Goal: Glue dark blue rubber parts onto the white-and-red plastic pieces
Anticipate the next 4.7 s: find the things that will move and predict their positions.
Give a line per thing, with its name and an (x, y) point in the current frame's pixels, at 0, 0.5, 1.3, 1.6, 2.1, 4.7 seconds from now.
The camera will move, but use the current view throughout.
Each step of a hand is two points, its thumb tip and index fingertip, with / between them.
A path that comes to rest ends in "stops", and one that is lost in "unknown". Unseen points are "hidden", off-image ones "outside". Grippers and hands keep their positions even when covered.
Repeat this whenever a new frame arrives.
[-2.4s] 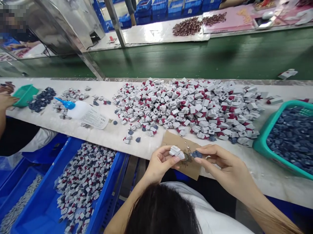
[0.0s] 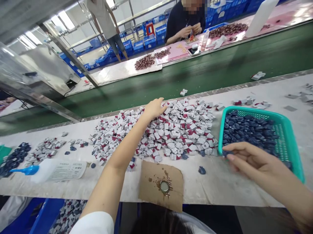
white-and-red plastic piece: (183, 92) (181, 92) (131, 176) (138, 189) (144, 196) hidden
dark blue rubber part: (227, 153) (218, 163) (164, 190) (165, 189) (153, 194) hidden
white-and-red plastic piece: (258, 76) (258, 76) (258, 76) (258, 76) (258, 76) (186, 89)
left hand: (166, 105)/(162, 99) (184, 94)/(181, 92) (138, 179)/(136, 168) (143, 193)/(142, 181) (148, 205)/(147, 189) (190, 81)/(187, 80)
right hand: (228, 155)/(222, 151) (222, 163)/(210, 161) (166, 190)/(170, 195) (165, 191)/(167, 194) (153, 201)/(154, 194) (261, 157)/(260, 150)

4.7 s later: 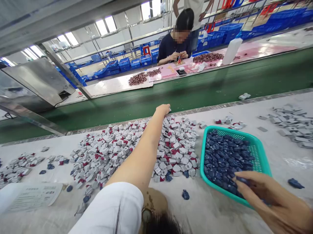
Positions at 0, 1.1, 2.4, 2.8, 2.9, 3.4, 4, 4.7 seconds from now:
white-and-red plastic piece: (169, 109) (109, 213) (126, 226) hidden hidden hidden hidden hidden
dark blue rubber part: (241, 179) (144, 214) (132, 230) hidden hidden hidden hidden hidden
white-and-red plastic piece: (245, 96) (245, 96) (245, 96) (245, 96) (245, 96) (245, 96) (201, 104) outside
dark blue rubber part: hidden hidden hidden hidden hidden hidden (235, 147) (145, 221)
left hand: (175, 100)/(173, 99) (113, 217)/(116, 204) (123, 233)/(124, 220) unknown
right hand: (236, 183)/(235, 175) (148, 220)/(149, 223) (131, 233)/(134, 220) (214, 167)/(217, 164) (210, 163)/(210, 159) (215, 155)/(212, 152) (241, 149)/(230, 144) (147, 224)/(148, 224)

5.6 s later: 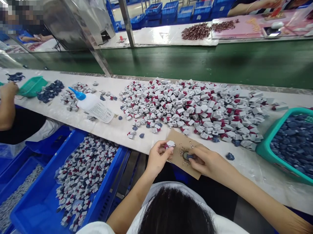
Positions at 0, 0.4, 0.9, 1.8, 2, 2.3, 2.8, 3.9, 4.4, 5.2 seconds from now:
white-and-red plastic piece: (170, 144) (173, 147) (183, 154) (183, 156) (187, 160) (198, 159) (207, 165) hidden hidden hidden
dark blue rubber part: (191, 156) (187, 155) (197, 149) (194, 155) (199, 161) (212, 166) (220, 172) hidden hidden hidden
white-and-red plastic piece: outside outside outside outside outside outside outside outside outside (192, 98)
left hand: (174, 148)/(169, 144) (179, 153)/(173, 145) (191, 159)/(181, 150) (189, 161)/(185, 158) (197, 163)/(191, 161) (205, 158)/(202, 163) (214, 162)/(209, 167) (124, 135)/(112, 118) (242, 70)/(238, 66) (217, 96)/(215, 89)
right hand: (192, 159)/(190, 159) (190, 156)/(192, 158) (198, 147)/(198, 152) (199, 154)/(199, 157) (220, 129)/(200, 138) (200, 116)/(181, 138) (222, 122)/(197, 146) (275, 143)/(273, 142) (280, 144)/(279, 147) (239, 154)/(229, 150)

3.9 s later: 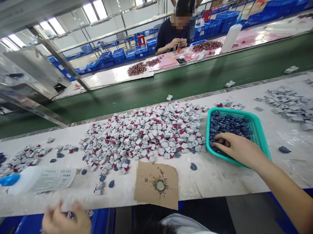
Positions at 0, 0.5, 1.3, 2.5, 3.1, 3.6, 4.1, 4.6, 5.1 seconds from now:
white-and-red plastic piece: (169, 98) (160, 110) (143, 132) (142, 193) (145, 192) hidden hidden hidden hidden
dark blue rubber part: hidden hidden (189, 170) (151, 191) (153, 191) hidden hidden hidden hidden
white-and-red plastic piece: (230, 84) (230, 84) (230, 84) (230, 84) (230, 84) (230, 84) (230, 84) (173, 95) (168, 88)
left hand: (84, 203)/(58, 194) (171, 95)/(168, 93) (148, 135)/(148, 126) (147, 200)/(143, 188) (152, 197)/(149, 189) unknown
right hand: (214, 143)/(214, 141) (216, 143)/(218, 144) (188, 174)/(183, 170) (152, 194)/(151, 190) (148, 199)/(150, 196) (223, 140)/(224, 138) (221, 138)/(220, 137) (227, 134)/(222, 134) (233, 139)/(220, 133)

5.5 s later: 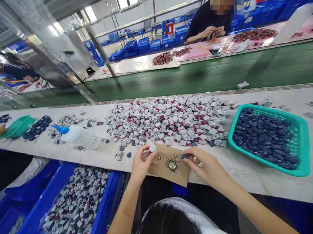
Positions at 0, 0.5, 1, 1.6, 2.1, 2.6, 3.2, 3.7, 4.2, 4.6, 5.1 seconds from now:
white-and-red plastic piece: (153, 149) (154, 160) (158, 160) (163, 164) (163, 166) hidden hidden hidden hidden hidden hidden
dark blue rubber part: (185, 157) (170, 165) (173, 159) (169, 165) (169, 169) (175, 174) hidden hidden hidden hidden hidden
white-and-red plastic piece: (243, 84) (243, 84) (243, 84) (243, 84) (243, 84) (243, 84) (243, 84) (243, 84) (181, 88) (175, 78) (130, 122)
dark blue rubber part: hidden hidden hidden hidden hidden hidden hidden hidden hidden (180, 161) (169, 163)
left hand: (156, 153)/(152, 148) (157, 163)/(154, 160) (162, 164)/(158, 158) (166, 170)/(162, 162) (169, 171)/(169, 161) (170, 158)/(174, 169) (97, 170)/(103, 177) (116, 134)/(117, 122) (189, 73)/(186, 74) (166, 77)/(174, 81) (130, 115)/(133, 121)
right hand: (186, 157)/(182, 156) (173, 166)/(172, 169) (172, 160)/(171, 158) (169, 168)/(171, 169) (167, 175)/(171, 175) (170, 136)/(157, 149) (233, 127)/(229, 125) (246, 133)/(246, 126) unknown

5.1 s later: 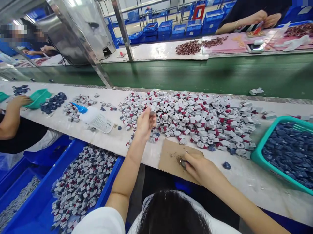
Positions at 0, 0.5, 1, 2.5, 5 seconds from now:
white-and-red plastic piece: (152, 112) (169, 144) (182, 153) (193, 167) hidden
dark blue rubber part: (183, 161) (189, 158) (193, 152) (202, 173) hidden
white-and-red plastic piece: (256, 92) (256, 92) (256, 92) (256, 92) (180, 81)
left hand: (153, 105)/(153, 112) (174, 148)/(171, 144) (190, 161)/(183, 155) (193, 154)/(199, 168) (182, 81)/(179, 80)
right hand: (189, 164)/(188, 167) (190, 160)/(189, 161) (195, 155)/(195, 152) (206, 133)/(186, 142) (277, 140)/(279, 139)

